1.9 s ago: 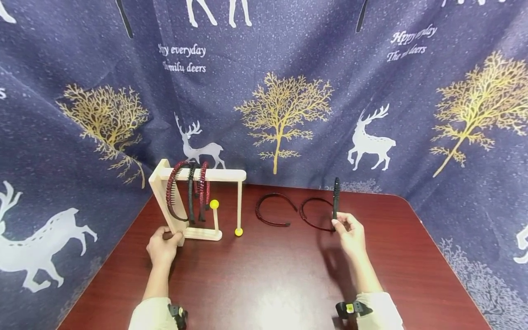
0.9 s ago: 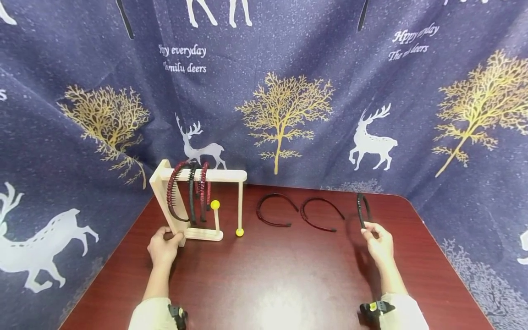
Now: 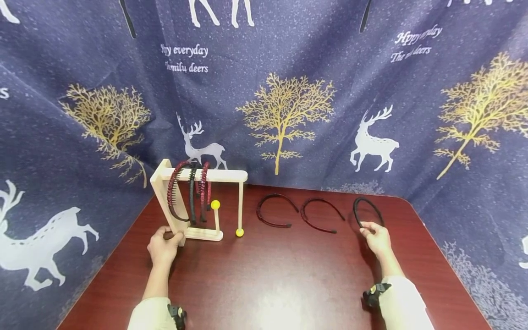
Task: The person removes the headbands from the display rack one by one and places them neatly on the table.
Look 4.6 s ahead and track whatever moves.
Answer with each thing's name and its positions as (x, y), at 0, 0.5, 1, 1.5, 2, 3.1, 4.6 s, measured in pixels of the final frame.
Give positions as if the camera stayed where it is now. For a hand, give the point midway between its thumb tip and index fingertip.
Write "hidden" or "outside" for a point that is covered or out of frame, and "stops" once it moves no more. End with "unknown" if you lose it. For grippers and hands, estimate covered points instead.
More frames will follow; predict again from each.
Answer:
right hand: (361, 228) (358, 231) (358, 230) (356, 223) (336, 217) (268, 213) (204, 204)

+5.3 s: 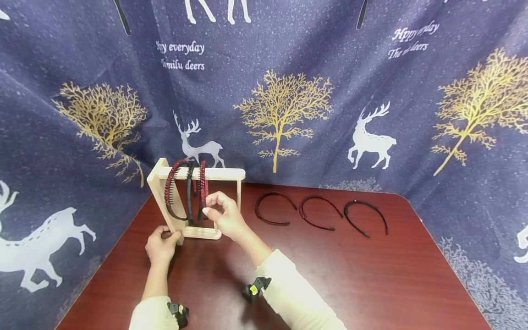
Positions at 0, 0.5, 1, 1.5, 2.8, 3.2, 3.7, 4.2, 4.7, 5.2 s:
dark red toothed headband: (203, 175) (221, 165) (241, 163) (253, 165) (255, 203) (252, 214) (244, 227) (238, 239) (239, 245) (239, 245)
right hand: (204, 208) (218, 199) (236, 198) (247, 201) (264, 237) (264, 248) (260, 257) (255, 267) (255, 275) (254, 275)

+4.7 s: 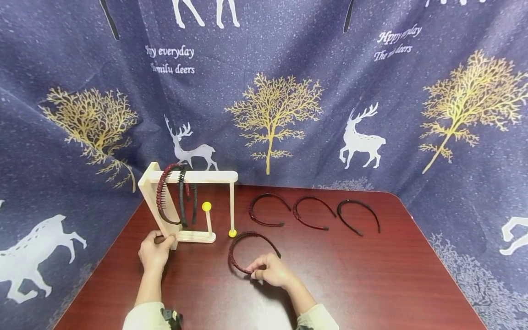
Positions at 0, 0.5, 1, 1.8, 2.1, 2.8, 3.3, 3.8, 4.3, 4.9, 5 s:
right hand: (250, 276) (249, 277) (247, 274) (225, 239) (217, 233) (196, 221) (188, 208) (181, 204) (181, 208) (185, 208) (188, 208)

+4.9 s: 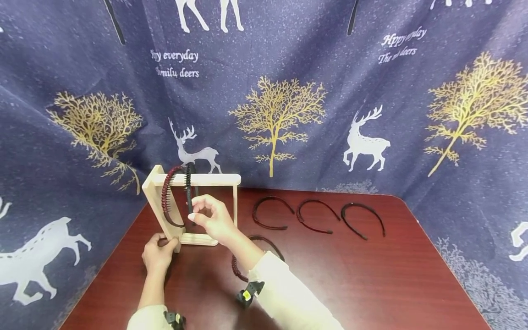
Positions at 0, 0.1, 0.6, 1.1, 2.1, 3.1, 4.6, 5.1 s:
black toothed headband: (188, 181) (191, 180) (206, 172) (219, 171) (236, 172) (265, 183) (294, 206) (298, 218)
right hand: (189, 211) (192, 211) (206, 207) (217, 209) (234, 212) (263, 220) (300, 244) (308, 255)

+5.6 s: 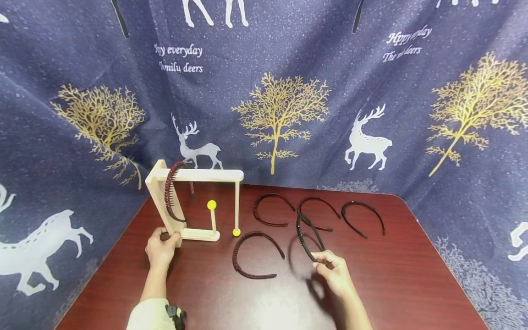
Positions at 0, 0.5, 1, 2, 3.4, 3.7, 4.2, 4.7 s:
black toothed headband: (298, 225) (296, 233) (293, 238) stops
right hand: (312, 263) (311, 270) (310, 273) (308, 277) (282, 252) (272, 248) (254, 239) (233, 231)

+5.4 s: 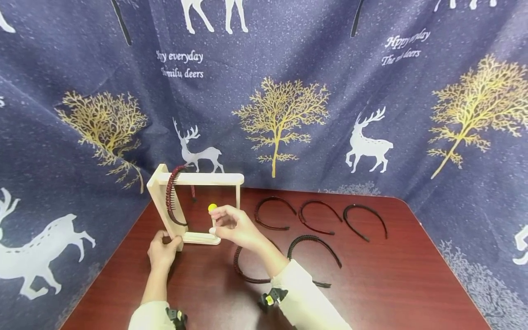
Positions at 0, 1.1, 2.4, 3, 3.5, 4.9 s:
dark red toothed headband: (169, 184) (169, 184) (178, 174) (205, 169) (227, 167) (270, 173)
right hand: (209, 224) (179, 213) (185, 212) (205, 212) (221, 208) (260, 215)

